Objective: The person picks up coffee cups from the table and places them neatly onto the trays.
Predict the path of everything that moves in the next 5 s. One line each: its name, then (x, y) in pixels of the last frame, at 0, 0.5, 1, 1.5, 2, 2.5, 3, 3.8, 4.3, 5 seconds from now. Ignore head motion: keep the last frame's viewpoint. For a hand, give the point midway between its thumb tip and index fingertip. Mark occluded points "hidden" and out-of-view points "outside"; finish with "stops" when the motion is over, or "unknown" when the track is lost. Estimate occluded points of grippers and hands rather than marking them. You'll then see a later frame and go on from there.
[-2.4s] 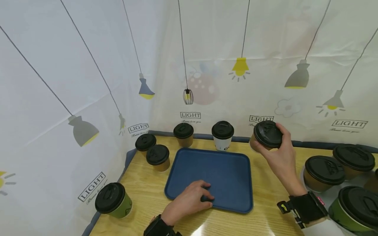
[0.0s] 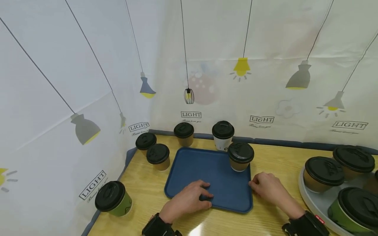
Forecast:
white paper cup with black lid: (223, 136) (223, 136) (223, 136) (223, 136) (221, 135) (213, 135) (209, 145) (216, 152) (218, 153) (228, 157)
left hand: (212, 196) (209, 142) (214, 133) (218, 133) (219, 131) (212, 131) (209, 141) (214, 148) (216, 149) (202, 145)

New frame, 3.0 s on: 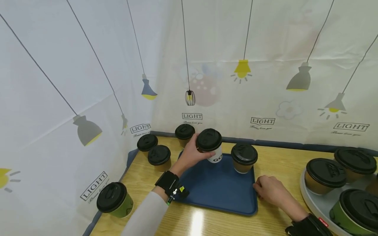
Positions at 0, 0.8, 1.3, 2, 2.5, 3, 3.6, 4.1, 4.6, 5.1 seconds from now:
white paper cup with black lid: (210, 146) (216, 153) (219, 153) (228, 156) stops
brown paper cup with black lid: (185, 135) (185, 135) (185, 135) (185, 135) (185, 135) (185, 135) (185, 135) (187, 135) (191, 137) (197, 148)
blue plastic tray: (215, 182) (215, 182) (215, 182) (215, 182) (220, 184) (227, 185) stops
left hand: (210, 142) (215, 150) (217, 150) (202, 146) (186, 141) (185, 132) (184, 131) (188, 131) (192, 134) (199, 143)
right hand: (253, 186) (253, 186) (253, 186) (253, 187) (257, 187) (263, 188) stops

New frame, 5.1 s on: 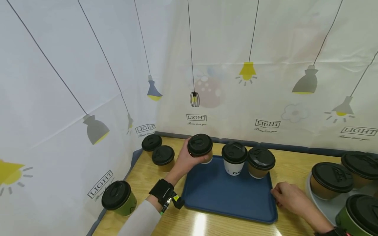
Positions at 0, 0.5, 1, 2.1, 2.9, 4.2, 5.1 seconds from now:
brown paper cup with black lid: (201, 149) (205, 153) (208, 156) stops
brown paper cup with black lid: (164, 159) (164, 159) (164, 159) (164, 159) (164, 159) (162, 160) (175, 159)
left hand: (202, 144) (207, 149) (209, 152) (181, 157) (164, 158) (166, 154) (181, 154)

